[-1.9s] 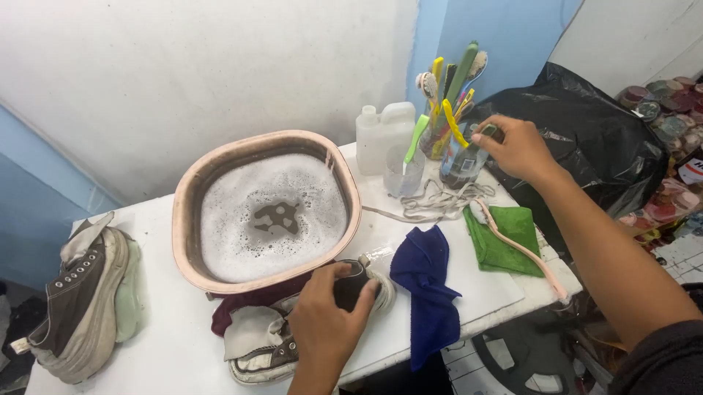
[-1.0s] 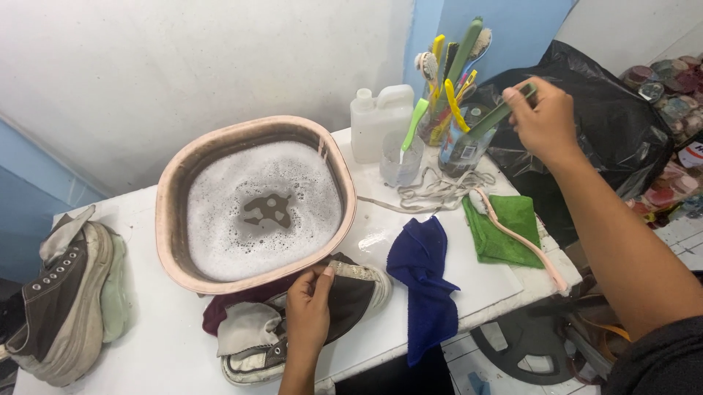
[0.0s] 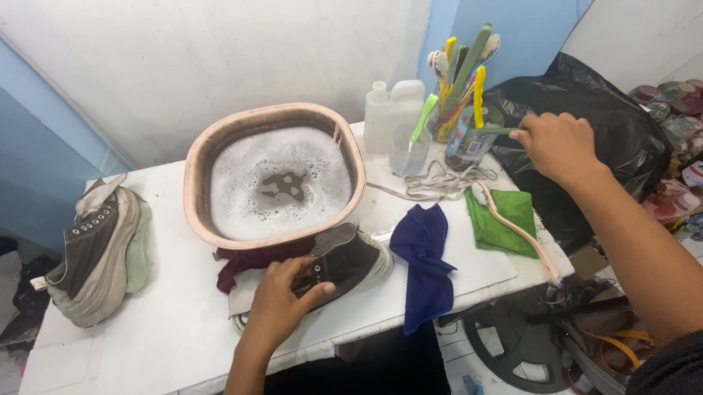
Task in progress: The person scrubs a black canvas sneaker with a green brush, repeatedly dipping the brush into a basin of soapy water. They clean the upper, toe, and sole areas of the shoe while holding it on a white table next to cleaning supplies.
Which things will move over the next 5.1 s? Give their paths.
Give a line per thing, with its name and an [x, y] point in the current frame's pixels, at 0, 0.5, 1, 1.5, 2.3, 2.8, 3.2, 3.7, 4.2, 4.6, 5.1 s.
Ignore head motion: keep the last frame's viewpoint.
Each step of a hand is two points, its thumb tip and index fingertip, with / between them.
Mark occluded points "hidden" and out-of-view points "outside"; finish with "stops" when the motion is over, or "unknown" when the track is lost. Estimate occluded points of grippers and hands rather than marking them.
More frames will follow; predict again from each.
black canvas sneaker: [321, 276] [319, 280] [314, 280] [325, 280] [325, 297] [323, 299] [324, 306] [326, 303] [328, 298] [324, 303] [322, 303]
green scrubbing brush: [514, 133] [496, 113] [514, 108] [522, 129] [516, 118] [394, 270] [389, 272] [401, 264] [358, 309] [360, 297] [357, 297]
left hand: [334, 286]/[318, 263] [329, 277]/[316, 261] [306, 306]/[297, 288] [309, 287]/[299, 302] [322, 297]/[313, 316] [314, 276]/[304, 299] [324, 279]/[319, 301] [320, 285]/[331, 300] stops
right hand: [514, 132]/[527, 134] [505, 127]/[501, 122] [519, 94]/[538, 100] [530, 123]/[545, 134] [527, 118]/[525, 141] [394, 266]/[407, 261] [384, 268]/[397, 262] [398, 257]/[415, 253] [358, 304]/[378, 302] [357, 292]/[382, 288] [353, 294]/[378, 291]

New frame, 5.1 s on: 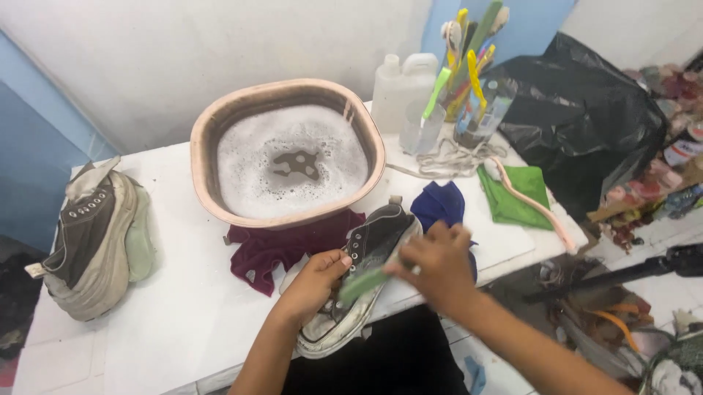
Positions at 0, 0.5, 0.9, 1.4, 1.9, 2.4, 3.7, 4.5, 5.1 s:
black canvas sneaker: [351, 280] [351, 279] [349, 277] [351, 276] [355, 276] [356, 278] [360, 276] [369, 261] [367, 263]
green scrubbing brush: [388, 271] [392, 263] [383, 266] [385, 249] [393, 260] [400, 249] [432, 224] [514, 70] [536, 72]
left hand: [351, 259]/[356, 274] [350, 258]/[353, 271] [349, 256]/[353, 267] [350, 256]/[352, 268] [338, 240]/[354, 250] [326, 233]/[353, 244] [361, 258]/[362, 245] [358, 260]/[363, 251] [370, 227]/[369, 235]
right hand: [384, 268]/[409, 263] [389, 259]/[413, 252] [377, 262]/[400, 252] [379, 244]/[398, 236] [387, 260]/[417, 252] [397, 253]/[417, 248] [437, 230]/[440, 224] [504, 83]/[504, 92] [529, 68]/[546, 73]

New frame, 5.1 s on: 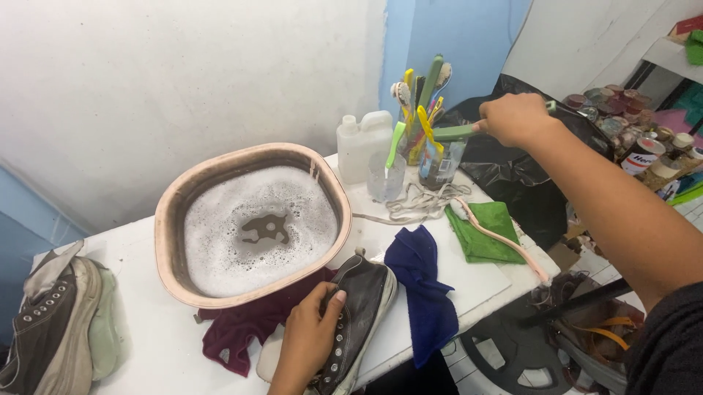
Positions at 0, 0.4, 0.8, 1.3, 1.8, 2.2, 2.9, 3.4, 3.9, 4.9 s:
black canvas sneaker: [343, 331] [344, 336] [342, 339] [338, 343] [335, 343] [334, 344] [338, 340] [340, 337] [342, 334] [338, 342]
green scrubbing brush: [483, 126] [513, 123] [409, 266] [395, 262] [386, 261] [373, 292] [375, 287] [389, 272] [389, 270] [398, 259]
left hand: [342, 293]/[343, 300] [330, 295]/[333, 305] [330, 291]/[342, 296] [327, 292]/[336, 297] [314, 283]/[314, 308] [309, 283]/[341, 290] [307, 282]/[334, 288] [318, 284]/[337, 295] [329, 293]/[345, 296] [328, 292]/[345, 292]
right hand: [476, 123]/[493, 126] [507, 114]/[510, 124] [408, 264]/[417, 271] [386, 262]/[395, 255] [370, 267]/[390, 258] [354, 305]/[370, 292] [354, 293]/[372, 284] [367, 272]/[391, 271] [365, 273]/[391, 267] [381, 264]/[403, 258]

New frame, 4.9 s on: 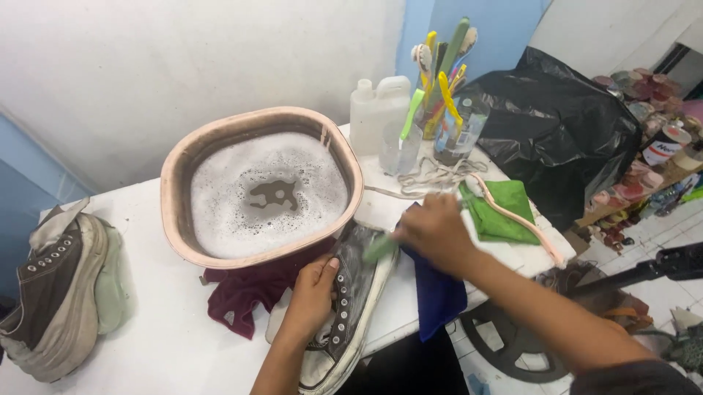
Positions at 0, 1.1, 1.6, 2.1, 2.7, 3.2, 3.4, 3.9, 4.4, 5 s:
green scrubbing brush: [409, 230] [401, 270] [403, 229] [400, 240] [390, 285] [397, 264] [388, 285] [382, 280] [381, 290] [392, 288]
left hand: [334, 260]/[352, 261] [338, 263]/[349, 276] [339, 265]/[348, 278] [332, 261]/[345, 275] [336, 256]/[342, 267] [338, 258]/[340, 261] stops
right hand: [390, 235]/[413, 230] [380, 285]/[396, 268] [385, 228]/[405, 221] [381, 242]/[403, 241] [370, 273]/[388, 282] [377, 251]/[390, 261] [368, 278]/[379, 282] [361, 274]/[373, 277] [357, 288]/[363, 285] [371, 277]/[384, 287]

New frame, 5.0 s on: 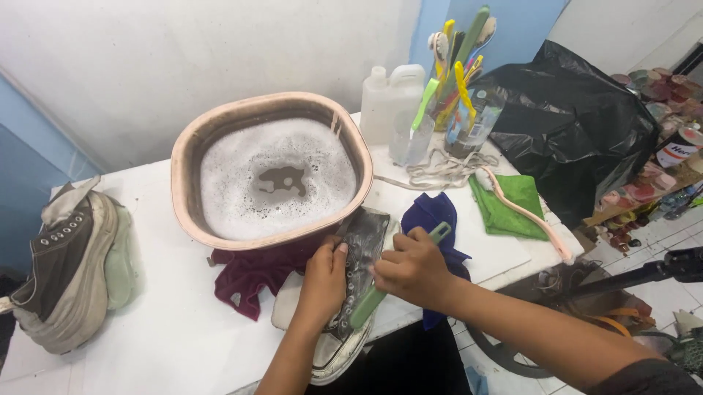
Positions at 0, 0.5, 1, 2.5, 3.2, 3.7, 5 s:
green scrubbing brush: [395, 276] [419, 195] [408, 198] [454, 244] [457, 247] [458, 247] [452, 245]
left hand: [341, 246]/[345, 245] [341, 246]/[350, 256] [345, 270]/[365, 253] [286, 303]/[268, 293] [257, 297]/[236, 300] [317, 297]/[312, 283] [338, 289]/[321, 272]
right hand: [375, 265]/[388, 275] [419, 174]/[432, 192] [398, 178]/[415, 194] [452, 225]/[453, 245] stops

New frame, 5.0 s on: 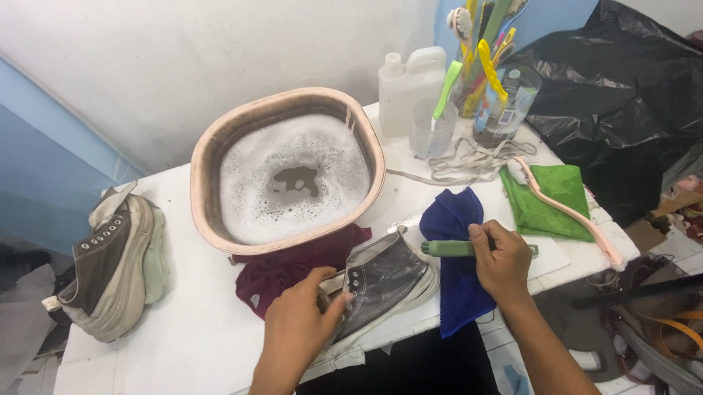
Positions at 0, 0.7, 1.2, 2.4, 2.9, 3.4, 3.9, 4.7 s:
black canvas sneaker: [365, 294] [364, 297] [351, 308] [362, 288] [363, 286] [356, 286] [346, 308] [372, 324]
green scrubbing brush: [477, 249] [487, 249] [476, 224] [580, 54] [533, 81] [557, 58] [578, 56] [443, 316]
left hand: [350, 294]/[335, 275] [359, 286]/[354, 258] [382, 326]/[386, 316] [347, 316]/[351, 295] [349, 310]/[355, 293] [322, 296]/[314, 295] [389, 349]/[388, 327] [371, 278]/[356, 278]
right hand: [474, 226]/[476, 247] [485, 230]/[485, 244] [445, 254]/[472, 228] [568, 59]/[566, 64] [517, 94]/[516, 88] [554, 67]/[546, 53] [574, 55]/[581, 56] [428, 326]/[417, 301]

